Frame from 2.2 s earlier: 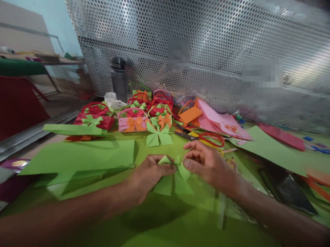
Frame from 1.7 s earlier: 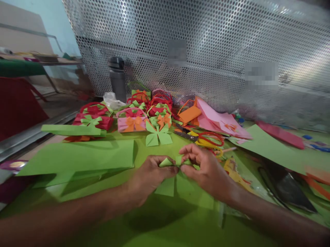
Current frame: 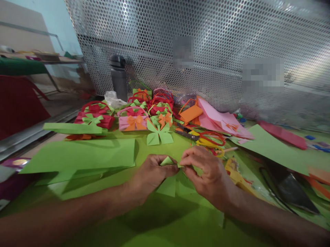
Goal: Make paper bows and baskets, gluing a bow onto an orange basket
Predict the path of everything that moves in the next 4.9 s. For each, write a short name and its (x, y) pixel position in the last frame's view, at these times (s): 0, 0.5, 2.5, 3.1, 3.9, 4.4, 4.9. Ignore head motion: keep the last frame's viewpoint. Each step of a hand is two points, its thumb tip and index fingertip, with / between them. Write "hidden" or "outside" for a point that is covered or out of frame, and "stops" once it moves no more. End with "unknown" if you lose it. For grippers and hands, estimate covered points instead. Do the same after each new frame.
left hand: (181, 169)/(179, 172) (185, 168)/(179, 171) (180, 160)/(175, 165) (185, 167)/(178, 168) (183, 165)/(178, 165) (186, 169)/(180, 170) (187, 171)/(181, 172)
right hand: (187, 163)/(181, 170) (185, 164)/(178, 169) (193, 164)/(175, 158) (186, 168)/(181, 144) (187, 167)/(181, 143) (186, 166)/(182, 150) (186, 168)/(180, 151)

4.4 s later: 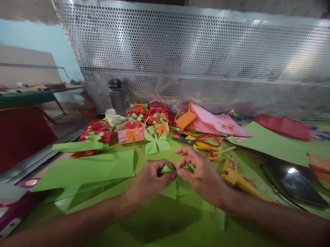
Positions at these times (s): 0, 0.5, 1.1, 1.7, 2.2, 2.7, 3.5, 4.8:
green paper bow: (176, 177) (176, 179) (174, 176) (174, 177) (177, 173) (188, 168) (188, 170) (186, 177)
left hand: (180, 173)/(177, 175) (181, 175)/(178, 176) (178, 174)/(175, 175) (179, 181)/(175, 185) (182, 179)/(177, 174) (173, 164)/(171, 172) (163, 153)/(160, 170) (169, 162)/(166, 172)
right hand: (180, 169)/(175, 155) (180, 171)/(174, 156) (179, 169)/(175, 153) (180, 172)/(174, 155) (182, 163)/(178, 150) (192, 154)/(184, 144) (188, 159)/(179, 153) (198, 156)/(188, 150)

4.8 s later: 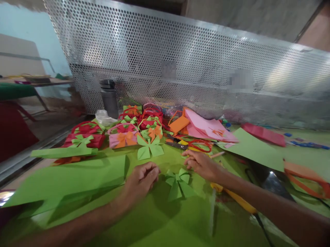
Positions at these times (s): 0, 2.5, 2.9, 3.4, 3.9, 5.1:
orange paper basket: (179, 124) hidden (149, 148) (159, 160) (163, 158) (171, 151)
left hand: (161, 169)/(158, 179) (156, 154)/(155, 151) (151, 147)/(144, 140) (151, 152)/(150, 146) (152, 152)/(152, 142) (165, 167)/(161, 149)

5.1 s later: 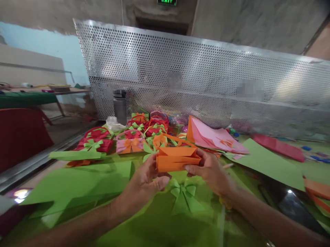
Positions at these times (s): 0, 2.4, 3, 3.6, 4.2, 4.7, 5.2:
orange paper basket: (178, 159) (168, 159) (173, 158) (173, 158) (172, 167) (172, 170) (172, 170)
left hand: (172, 175)/(167, 156) (167, 173)/(165, 163) (160, 166)/(153, 149) (157, 169)/(164, 163) (158, 175)/(162, 176) (159, 178)/(161, 182) (161, 179)/(162, 185)
right hand: (183, 169)/(182, 153) (188, 167)/(186, 155) (188, 167)/(188, 171) (187, 171)/(186, 177) (185, 174)/(185, 179) (183, 175)/(186, 183) (184, 175)/(185, 161)

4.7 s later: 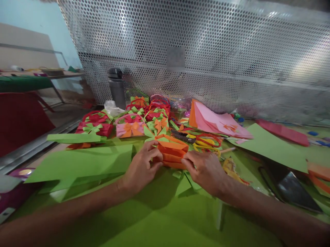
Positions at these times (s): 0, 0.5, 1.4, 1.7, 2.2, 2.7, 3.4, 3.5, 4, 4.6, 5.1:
orange paper basket: (173, 153) (173, 153) (176, 157) (177, 157) (174, 160) (174, 163) (175, 160) (175, 160) (174, 162) (173, 163) (174, 160)
left hand: (160, 160)/(161, 164) (161, 162)/(162, 166) (163, 162)/(164, 168) (162, 160)/(162, 156) (164, 155)/(162, 157) (166, 157)/(162, 157) (166, 154)/(161, 155) (166, 154)/(161, 155) (166, 155)/(161, 156) (165, 154)/(159, 157) (163, 151)/(157, 153)
right hand: (183, 158)/(187, 165) (184, 157)/(186, 144) (181, 160)/(178, 146) (182, 161)/(179, 150) (182, 162)/(180, 153) (183, 157)/(181, 156) (184, 155)/(180, 149) (183, 155)/(181, 148) (184, 156)/(183, 156) (188, 161)/(177, 154) (192, 158)/(178, 144)

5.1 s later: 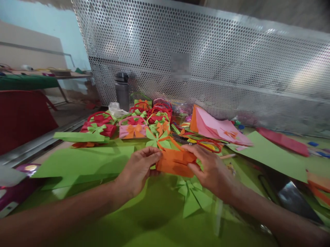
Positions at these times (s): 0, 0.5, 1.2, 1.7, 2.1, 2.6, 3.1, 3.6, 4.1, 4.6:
orange paper basket: (175, 163) (175, 160) (175, 164) (174, 164) (174, 167) (172, 170) (174, 170) (172, 173) (170, 166) (170, 160)
left hand: (165, 153)/(160, 155) (165, 152)/(159, 153) (165, 153)/(158, 155) (164, 153)/(159, 155) (165, 156)/(160, 155) (166, 158)/(160, 154) (172, 164)/(167, 156) (176, 165)/(169, 156) (166, 156)/(161, 154) unknown
right hand: (193, 161)/(180, 147) (197, 160)/(181, 146) (189, 158)/(183, 163) (189, 159)/(181, 159) (189, 164)/(176, 166) (190, 170)/(173, 167) (184, 168)/(174, 161) (183, 172)/(172, 163) (180, 176)/(175, 164) (178, 170)/(179, 150)

